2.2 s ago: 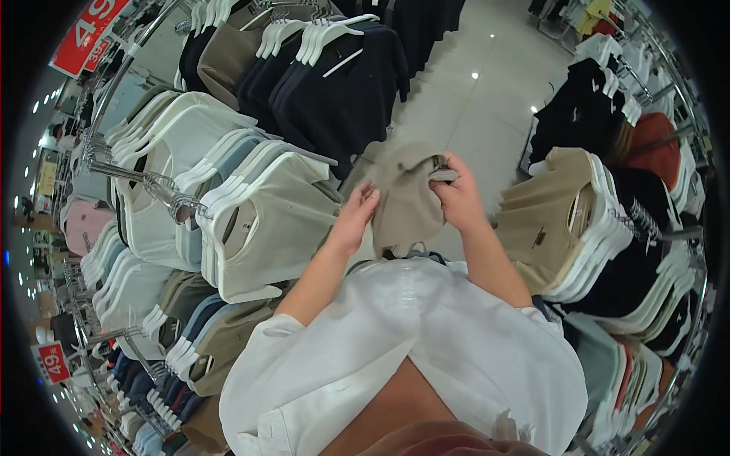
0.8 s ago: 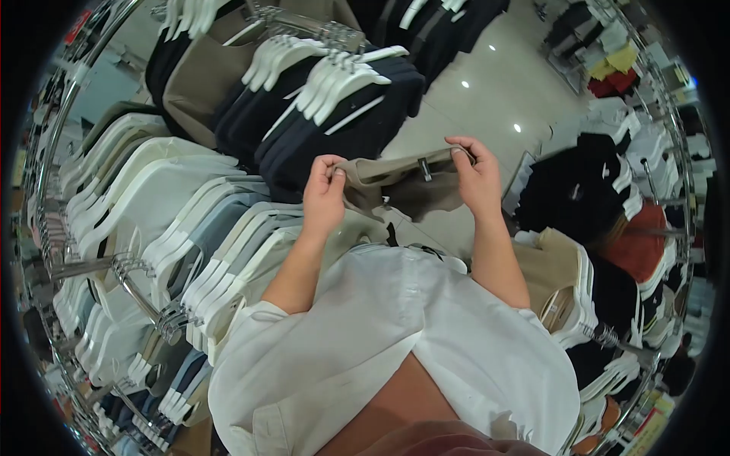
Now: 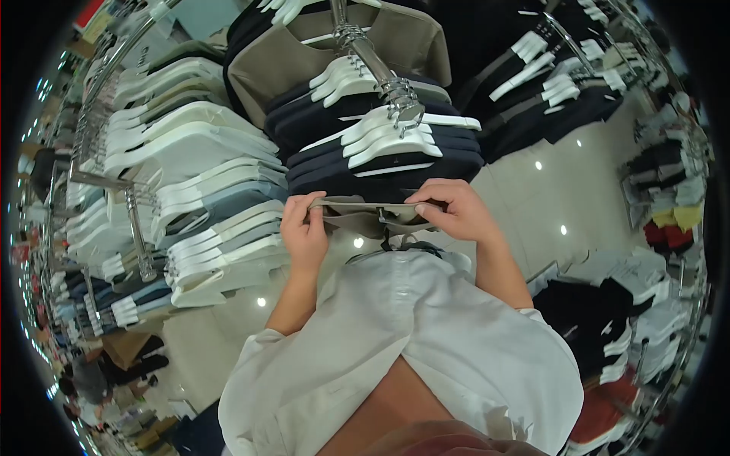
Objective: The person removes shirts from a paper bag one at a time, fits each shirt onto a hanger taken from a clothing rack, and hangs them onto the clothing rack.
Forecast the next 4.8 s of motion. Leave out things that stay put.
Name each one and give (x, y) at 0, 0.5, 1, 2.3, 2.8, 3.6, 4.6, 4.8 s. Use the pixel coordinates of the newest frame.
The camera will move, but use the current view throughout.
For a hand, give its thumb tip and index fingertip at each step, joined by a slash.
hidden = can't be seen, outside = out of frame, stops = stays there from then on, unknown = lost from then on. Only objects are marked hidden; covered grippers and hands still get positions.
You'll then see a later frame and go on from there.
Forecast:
taupe shirt: (371, 215) (347, 243) (348, 294) (312, 339) (385, 344) (426, 290) (403, 325) (414, 316)
white hanger: (416, 119) (390, 114) (385, 83) (416, 264) (433, 266) (457, 266) (378, 294) (406, 289)
left hand: (321, 208)/(321, 197) (327, 260)/(324, 242) (312, 317)/(303, 303) (270, 323)/(261, 313) (364, 312)/(356, 298) (406, 313)/(421, 288) (323, 327)/(300, 321) (352, 322)/(334, 320)
right hand: (426, 205)/(414, 197) (437, 130)/(431, 109) (440, 112)/(439, 103) (465, 267)/(464, 247) (464, 271)/(458, 258) (484, 253)/(477, 246) (509, 251)/(504, 251) (494, 256)/(491, 253)

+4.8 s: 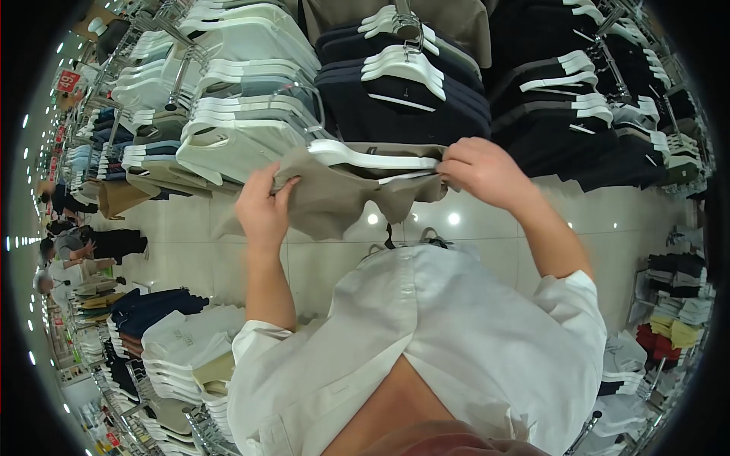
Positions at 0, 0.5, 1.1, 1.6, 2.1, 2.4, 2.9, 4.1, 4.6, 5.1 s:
taupe shirt: (348, 194) (325, 182) (369, 183) (366, 179) (361, 172) (356, 169) (352, 172) (340, 135) (328, 143) (327, 153)
white hanger: (348, 155) (351, 144) (372, 108) (367, 115) (347, 97) (343, 91) (340, 98) (230, 32) (149, 149) (294, 52)
left hand: (294, 178)/(279, 162) (297, 170)/(282, 152) (283, 176)/(270, 156) (307, 160)/(297, 143) (292, 151)/(278, 139) (277, 152)/(263, 132) (258, 159)/(246, 139) (348, 198)/(331, 177) (402, 196)/(383, 174) (318, 194)/(334, 185)
right hand: (451, 180)/(448, 171) (439, 166)/(426, 136) (447, 136)/(445, 113) (444, 141)/(421, 116) (449, 125)/(440, 91) (449, 112)/(445, 91) (445, 120)/(442, 98) (373, 52)/(395, 45) (265, 122)/(290, 83) (398, 103)/(405, 87)

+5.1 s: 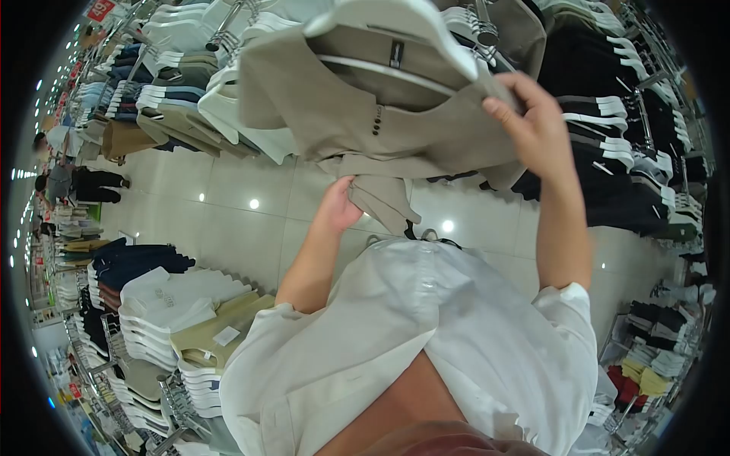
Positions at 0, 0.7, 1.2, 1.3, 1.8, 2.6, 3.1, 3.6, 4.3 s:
taupe shirt: (382, 131) (362, 178) (435, 181) (461, 187) (565, 181) (545, 113) (517, 99) (497, 93) (496, 91)
white hanger: (394, 21) (367, 128) (484, 152) (523, 172) (624, 206) (552, 75) (501, 69) (487, 68) (474, 73)
left hand: (351, 171)/(368, 166) (398, 189)/(411, 178) (391, 212)/(404, 203) (385, 197)/(395, 188) (424, 118)/(422, 82) (438, 75)/(448, 51) (439, 77)/(451, 60) (441, 79)/(450, 61) (446, 82)/(452, 56)
right hand: (485, 102)/(491, 89) (418, 194)/(424, 168) (506, 222)/(512, 199) (536, 242)/(544, 220) (614, 265)/(627, 254) (602, 116)/(597, 99) (554, 102)/(549, 89) (523, 100)/(528, 98) (502, 97)/(504, 93)

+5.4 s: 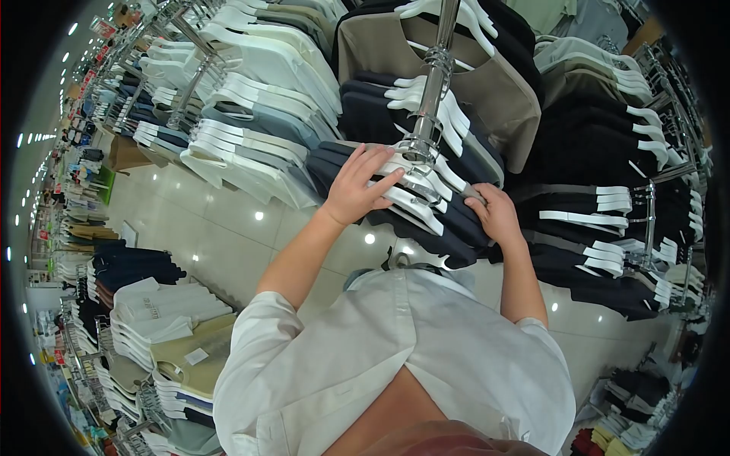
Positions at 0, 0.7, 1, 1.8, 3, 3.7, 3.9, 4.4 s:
taupe shirt: (462, 194) (464, 193) (463, 192) (469, 194) (479, 202) stops
left hand: (392, 200)/(403, 170) (389, 187)/(395, 156) (387, 187)/(392, 155) (410, 187)/(375, 116) (437, 143)/(435, 137) stops
right hand: (466, 200)/(473, 190) (467, 201)/(473, 191) (465, 201)/(472, 191) (468, 207)/(474, 189) (447, 143)/(475, 104) (436, 117)/(450, 80) (439, 123)/(451, 80) (442, 69)/(453, 38)

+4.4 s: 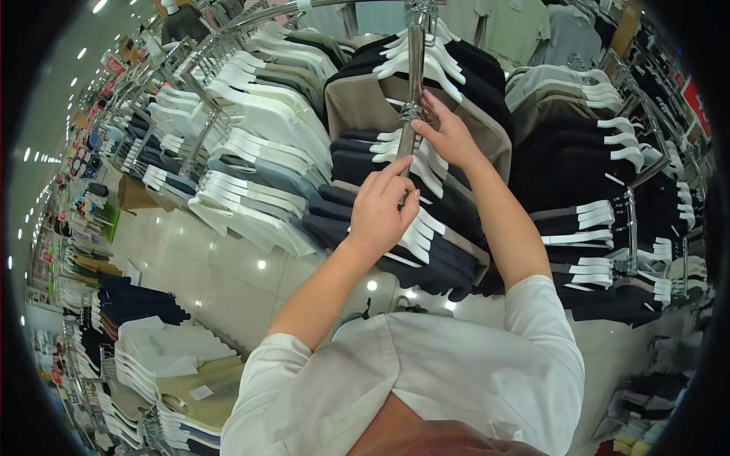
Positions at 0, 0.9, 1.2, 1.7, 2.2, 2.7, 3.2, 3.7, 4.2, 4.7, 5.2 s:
left hand: (411, 194)/(408, 190) (411, 204)/(406, 185) (394, 205)/(402, 182) (349, 242)/(357, 223) (282, 328)/(281, 333) (258, 343)/(262, 345) (206, 328)/(207, 324) (161, 303)/(162, 301) (127, 278)/(131, 277) (120, 266)/(123, 266) (108, 232)/(109, 229)
right hand: (415, 123)/(424, 92) (417, 108)/(415, 93) (417, 111)/(418, 93) (467, 160)/(473, 140) (457, 323)/(448, 333) (393, 310)/(396, 316) (205, 286)/(205, 279) (146, 267)/(144, 260) (123, 251)/(124, 247) (118, 236)/(118, 234) (110, 211)/(110, 208)

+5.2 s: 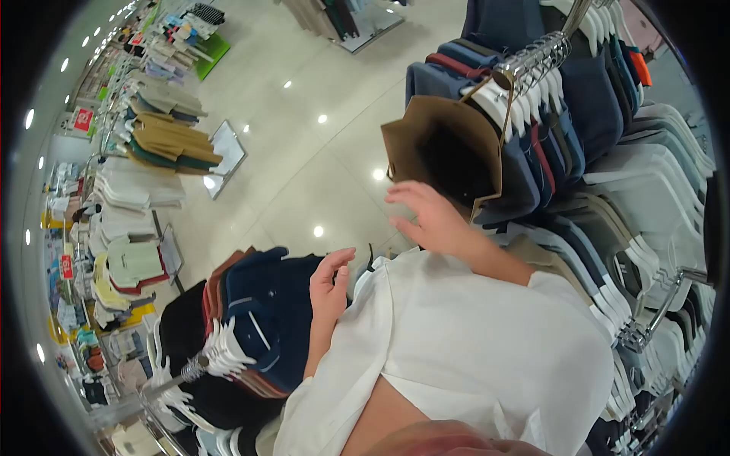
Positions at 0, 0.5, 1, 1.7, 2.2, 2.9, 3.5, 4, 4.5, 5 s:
black shirt: (456, 160) (456, 160) (468, 171) (456, 174) (439, 162) (492, 172) (497, 390) (484, 444) outside outside
left hand: (348, 267)/(351, 253) (379, 168)/(392, 156) (374, 150)/(387, 150) (380, 147)/(392, 147) (384, 149)/(392, 149) (376, 176)/(410, 96) (457, 401)/(498, 373) (485, 439)/(493, 434) outside outside
right hand: (395, 221)/(389, 200) (420, 188)/(429, 186) (440, 166)/(451, 155) (455, 159)/(463, 156) (442, 155)/(448, 152) (489, 164)/(528, 156) (483, 419)/(508, 411) outside/(487, 455) outside outside

